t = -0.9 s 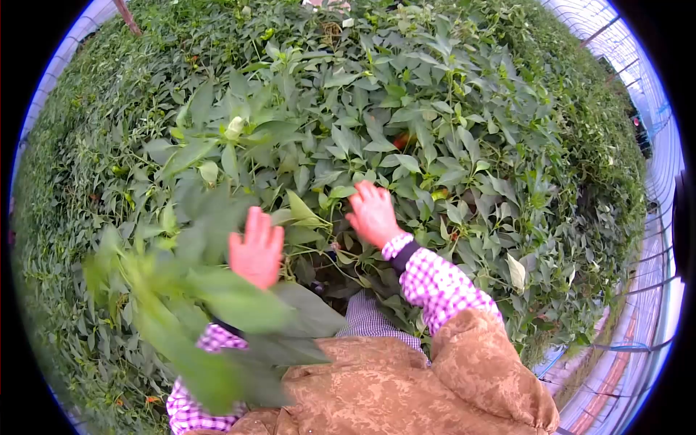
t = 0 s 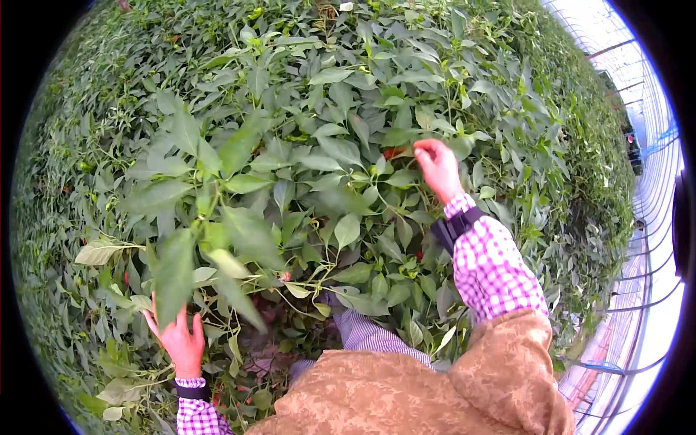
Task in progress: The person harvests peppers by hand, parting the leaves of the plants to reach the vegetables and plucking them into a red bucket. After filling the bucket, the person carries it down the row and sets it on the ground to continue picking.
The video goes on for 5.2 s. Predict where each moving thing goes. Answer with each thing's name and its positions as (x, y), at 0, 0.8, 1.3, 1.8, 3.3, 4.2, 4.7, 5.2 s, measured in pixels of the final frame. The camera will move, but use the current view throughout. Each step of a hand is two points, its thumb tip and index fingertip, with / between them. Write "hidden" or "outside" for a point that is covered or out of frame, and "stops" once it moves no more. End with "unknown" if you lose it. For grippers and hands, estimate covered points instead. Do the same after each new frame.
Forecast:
red and green pepper: (391, 153) (449, 133) (442, 162) (460, 160) hidden hidden hidden hidden
left hand: (195, 315)/(180, 299) (191, 314)/(179, 299) (189, 313)/(179, 298) (187, 315)/(177, 302) (194, 331)/(184, 316) (243, 306)/(242, 291) (190, 199)/(182, 168) (140, 255)/(137, 241)
right hand: (416, 150)/(418, 143) (434, 151)/(453, 137) (428, 164)/(445, 148) (434, 186)/(449, 151) (426, 154)/(442, 130) (242, 297)/(225, 271) (263, 304)/(256, 280) (268, 312)/(260, 290)

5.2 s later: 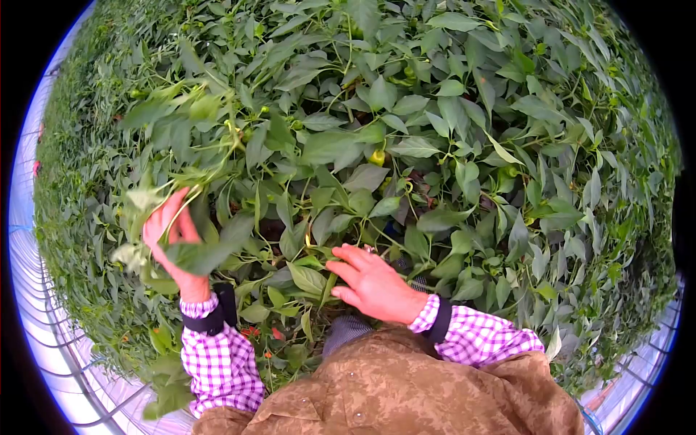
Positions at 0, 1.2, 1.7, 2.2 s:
yellow-green pepper: (376, 159) (404, 211) (367, 277) (207, 416)
left hand: (184, 201)/(182, 186) (187, 225)/(184, 209) (339, 313)/(329, 274) (209, 413)/(220, 370)
right hand: (338, 286)/(333, 257) (424, 219)/(428, 213) (427, 273)/(427, 267) (311, 317)/(305, 304)

